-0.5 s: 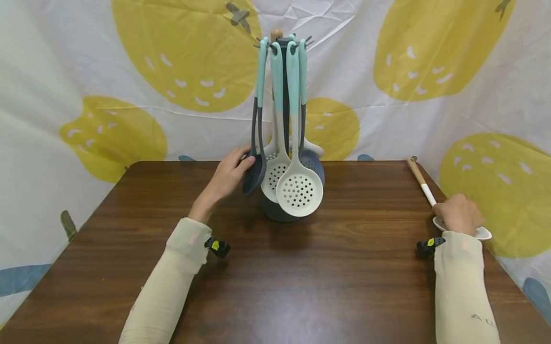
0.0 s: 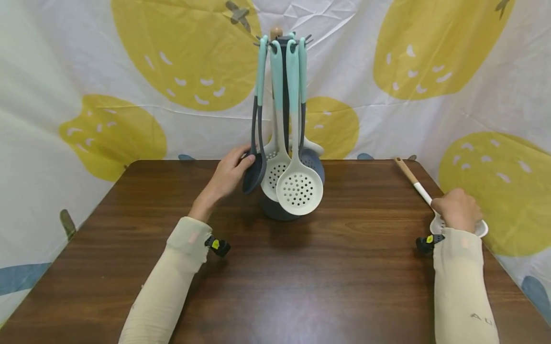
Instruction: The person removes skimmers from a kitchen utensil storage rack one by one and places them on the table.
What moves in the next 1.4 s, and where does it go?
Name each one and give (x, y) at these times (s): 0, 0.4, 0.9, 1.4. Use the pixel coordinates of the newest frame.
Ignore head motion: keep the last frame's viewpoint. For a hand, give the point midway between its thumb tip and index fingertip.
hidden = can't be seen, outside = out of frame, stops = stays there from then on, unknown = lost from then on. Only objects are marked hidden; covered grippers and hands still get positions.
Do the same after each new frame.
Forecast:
right hand: (425, 205) (423, 206) (420, 199) (412, 180)

